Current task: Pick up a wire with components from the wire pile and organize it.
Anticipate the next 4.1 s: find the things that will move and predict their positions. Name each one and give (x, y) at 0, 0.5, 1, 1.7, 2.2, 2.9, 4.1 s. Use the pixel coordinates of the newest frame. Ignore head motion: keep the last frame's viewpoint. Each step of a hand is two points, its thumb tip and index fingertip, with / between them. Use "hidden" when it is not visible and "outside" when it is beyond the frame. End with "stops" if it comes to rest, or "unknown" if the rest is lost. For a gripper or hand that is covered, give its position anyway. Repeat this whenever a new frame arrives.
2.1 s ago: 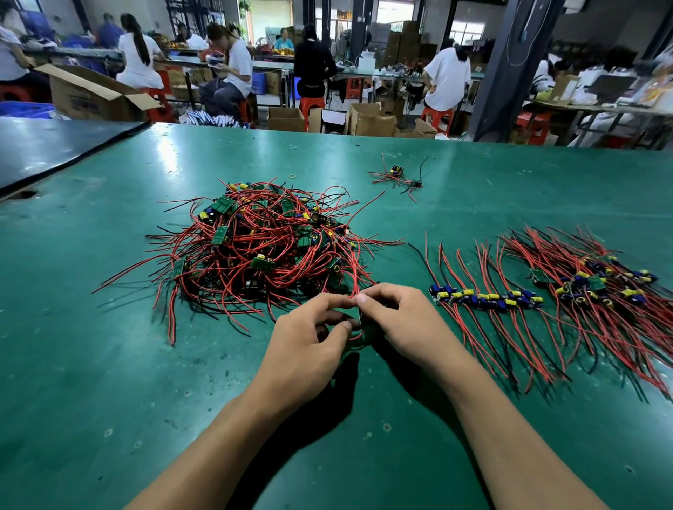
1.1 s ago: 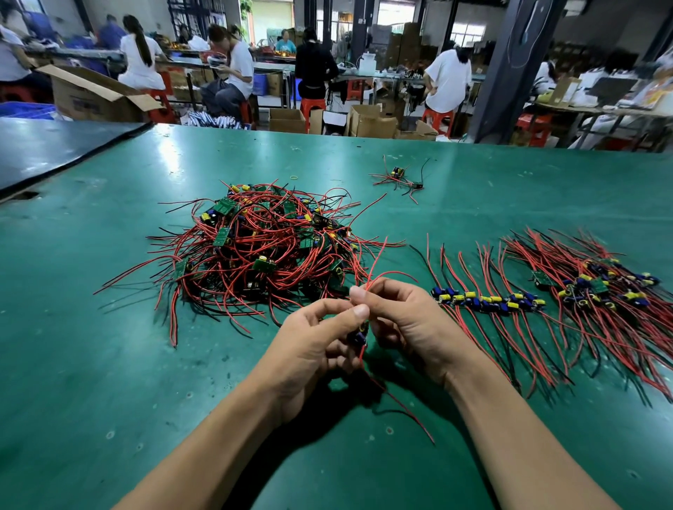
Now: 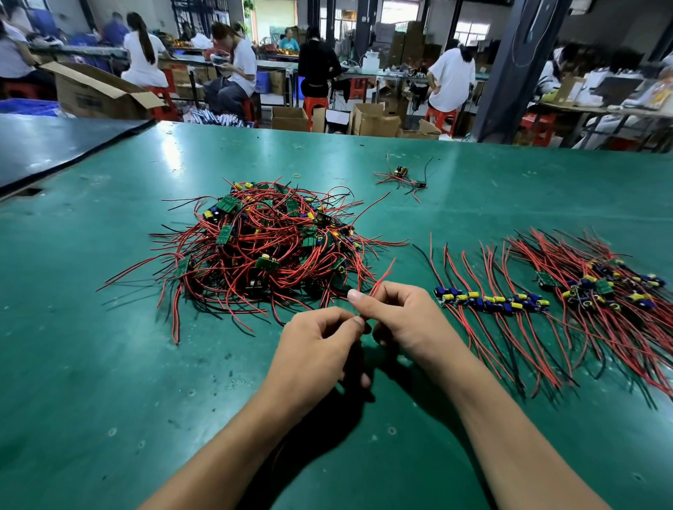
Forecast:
small circuit board with red and black wires: (355, 342) (349, 353) (357, 358) (347, 358) (347, 363) (342, 357) (354, 363)
left hand: (359, 319)/(367, 338) (356, 319)/(365, 336) (369, 330)/(372, 345) (365, 324)/(363, 348) (372, 330)/(372, 350) (361, 320)/(370, 337) (375, 330)/(381, 345)
right hand: (348, 293)/(378, 316) (346, 288)/(331, 311) (382, 270)/(365, 292) (349, 290)/(337, 324) (386, 274)/(383, 305) (379, 270)/(359, 286) (408, 268)/(409, 288)

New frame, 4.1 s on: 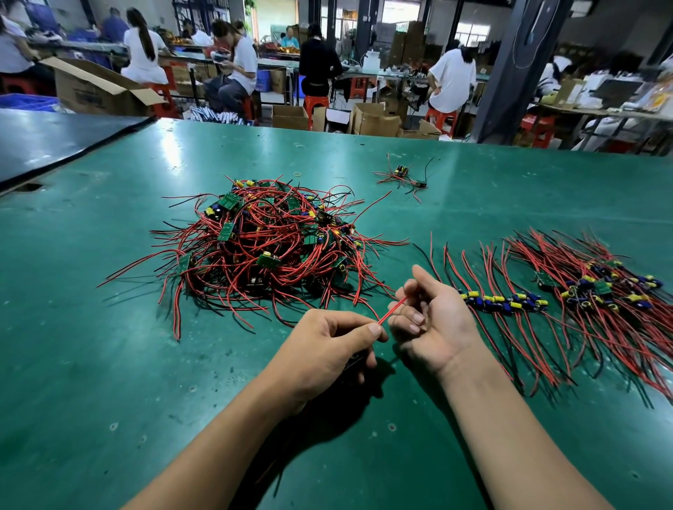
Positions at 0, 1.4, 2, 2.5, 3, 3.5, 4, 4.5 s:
small circuit board with red and black wires: (355, 360) (332, 343) (310, 291) (359, 265) (367, 317) (359, 347) (355, 346) (361, 350)
left hand: (376, 327)/(382, 343) (355, 308)/(364, 319) (302, 264)/(307, 267) (321, 276)/(342, 280) (366, 308)/(349, 310) (366, 327)/(370, 323) (359, 320)/(367, 328) (372, 318)/(372, 332)
right hand: (409, 266)/(410, 286) (405, 248)/(371, 286) (306, 317)/(337, 323) (383, 260)/(374, 283) (352, 284)/(343, 303) (354, 292)/(352, 311) (343, 305)/(333, 309) (379, 263)/(366, 273)

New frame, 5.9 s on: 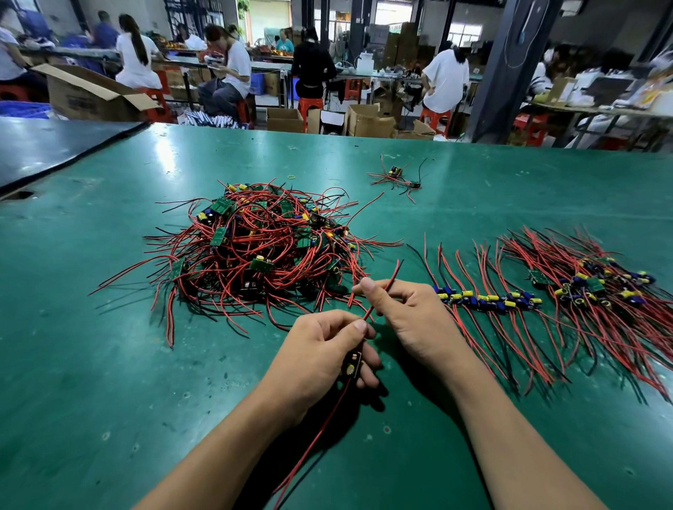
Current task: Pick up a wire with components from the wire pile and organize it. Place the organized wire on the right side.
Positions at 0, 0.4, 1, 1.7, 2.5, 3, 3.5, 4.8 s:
small circuit board with red and black wires: (352, 364) (349, 362) (335, 358) (339, 364) (353, 303) (428, 292) hidden (430, 296)
left hand: (363, 321)/(373, 337) (370, 323)/(381, 339) (357, 320)/(367, 336) (363, 325)/(372, 341) (298, 268)/(337, 271) (326, 300)/(325, 287) (329, 316)/(333, 317) (339, 310)/(339, 323)
right hand: (365, 279)/(357, 295) (390, 262)/(378, 284) (352, 284)/(335, 302) (403, 254)/(375, 286) (341, 307)/(350, 275) (398, 283)/(399, 269) (389, 296)/(390, 285) (341, 311)/(333, 272)

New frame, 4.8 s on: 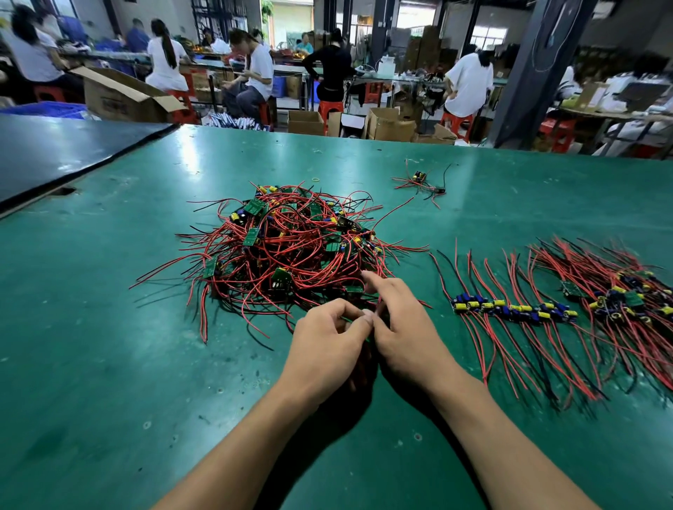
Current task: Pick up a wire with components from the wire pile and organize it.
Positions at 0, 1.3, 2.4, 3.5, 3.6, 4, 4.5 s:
small circuit board with red and black wires: hidden hidden (393, 288) (377, 306) (384, 298) (391, 298) (400, 297)
left hand: (368, 314)/(368, 327) (368, 322)/(372, 328) (353, 295)/(361, 286) (373, 296)/(382, 295) (372, 292)/(384, 294) (393, 300)/(388, 322) (403, 329)/(403, 325)
right hand: (368, 314)/(360, 275) (365, 331)/(347, 299) (395, 280)/(385, 291) (389, 296)/(387, 290) (390, 289)/(393, 285) (394, 281)/(390, 285) (401, 273)/(393, 284)

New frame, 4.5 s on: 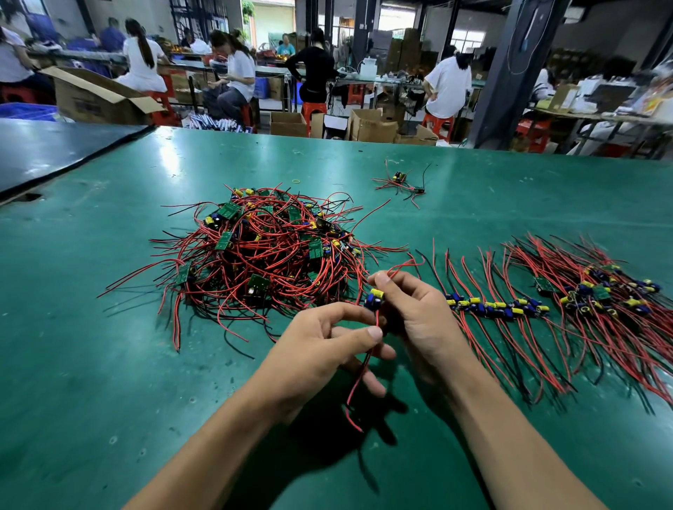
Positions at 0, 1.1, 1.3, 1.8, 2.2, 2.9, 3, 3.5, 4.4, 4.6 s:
small circuit board with red and black wires: (374, 299) (350, 346) (349, 354) (351, 358) (360, 362) (359, 356) (359, 355) (358, 351) hidden hidden
left hand: (377, 331)/(378, 326) (355, 317)/(365, 328) (361, 325)/(369, 336) (366, 330)/(368, 341) (368, 333)/(380, 340) (364, 333)/(362, 348) (365, 333)/(365, 348) (360, 328)/(366, 343) (366, 325)/(370, 342) (364, 325)/(368, 342)
right hand: (376, 275)/(369, 286) (346, 299)/(338, 307) (343, 298)/(329, 319) (368, 281)/(357, 311) (370, 276)/(351, 314) (366, 284)/(356, 318) (379, 277)/(366, 310) (352, 293)/(335, 320) (408, 262)/(383, 301) (404, 269)/(385, 303)

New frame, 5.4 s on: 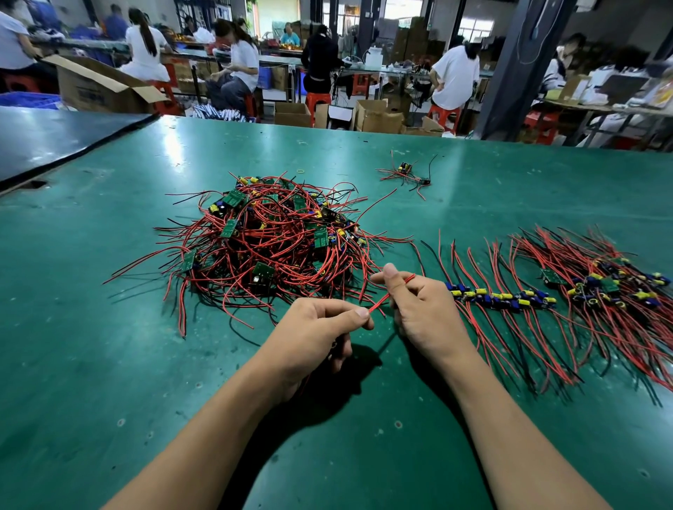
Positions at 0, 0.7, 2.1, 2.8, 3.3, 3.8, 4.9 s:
small circuit board with red and black wires: (336, 345) (345, 325) hidden hidden (364, 341) (360, 337) (361, 352)
left hand: (367, 310)/(373, 328) (357, 300)/(363, 291) unknown

